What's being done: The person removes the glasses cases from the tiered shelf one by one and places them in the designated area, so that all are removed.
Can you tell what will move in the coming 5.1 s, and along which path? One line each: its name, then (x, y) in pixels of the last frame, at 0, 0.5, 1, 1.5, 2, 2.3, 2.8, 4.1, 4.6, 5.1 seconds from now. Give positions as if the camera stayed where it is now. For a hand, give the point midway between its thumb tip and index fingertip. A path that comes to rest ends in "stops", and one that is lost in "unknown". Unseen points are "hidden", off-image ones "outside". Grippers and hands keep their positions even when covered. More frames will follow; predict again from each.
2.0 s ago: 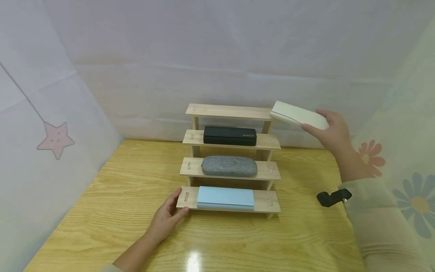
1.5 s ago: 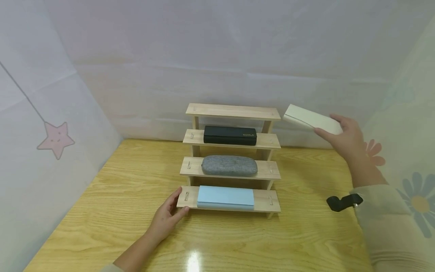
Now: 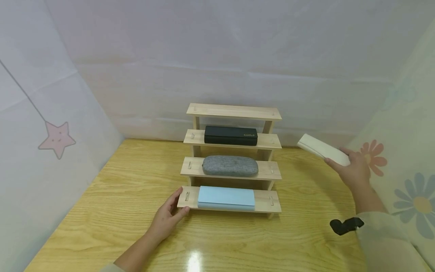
cream white glasses case: (324, 151) (324, 162) (321, 171) (317, 177) (315, 179) (314, 179) (313, 179) (314, 181) (312, 177) (310, 172)
right hand: (328, 153) (328, 163) (325, 173) (321, 180) (319, 182) (317, 182) (315, 183) (327, 189) (326, 183) (325, 179)

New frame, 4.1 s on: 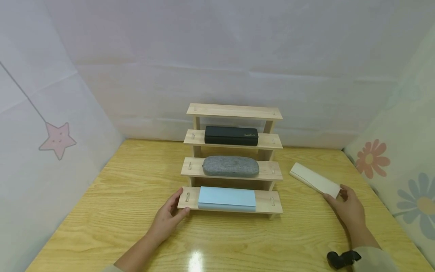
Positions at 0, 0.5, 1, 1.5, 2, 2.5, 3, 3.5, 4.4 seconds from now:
cream white glasses case: (315, 181) (313, 176) (312, 172) stops
right hand: (329, 189) (328, 184) (326, 179) (328, 176) (323, 161) (312, 144) (301, 135) (290, 129) (267, 127)

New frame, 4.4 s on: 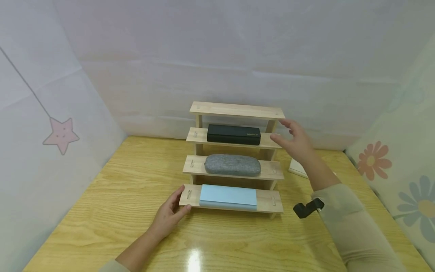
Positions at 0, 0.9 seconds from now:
right hand: (269, 127) (245, 130)

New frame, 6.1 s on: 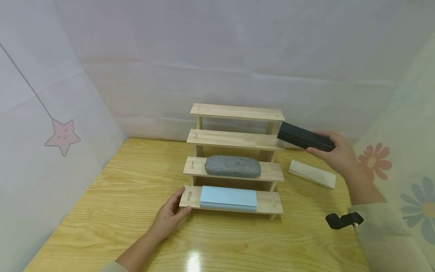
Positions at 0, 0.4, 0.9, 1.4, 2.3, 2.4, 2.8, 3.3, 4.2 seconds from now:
black glasses case: (306, 139) (316, 143) (323, 153) (323, 161) (317, 175) (316, 176) (313, 182) (311, 186) (310, 187)
right hand: (306, 140) (316, 145) (323, 155) (322, 164) (316, 177) (316, 179) (312, 185) (310, 188) (309, 191)

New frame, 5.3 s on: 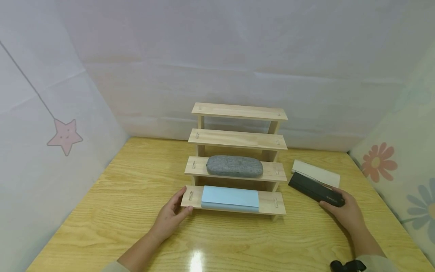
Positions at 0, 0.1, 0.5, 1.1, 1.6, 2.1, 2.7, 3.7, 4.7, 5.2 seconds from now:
black glasses case: (316, 190) (317, 190) (319, 188) (318, 185) (318, 181) stops
right hand: (321, 195) (322, 195) (329, 193) (332, 188) (332, 185) unknown

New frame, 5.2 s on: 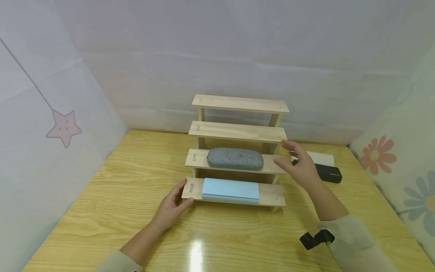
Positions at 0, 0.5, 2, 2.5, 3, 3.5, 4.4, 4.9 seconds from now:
gray felt glasses case: (235, 159) (235, 159) (236, 159) (236, 159) (236, 159) (237, 159) (246, 155) (254, 154)
right hand: (273, 150) (258, 153) (233, 156) (231, 158) (231, 158) (233, 158) (243, 156) (251, 155)

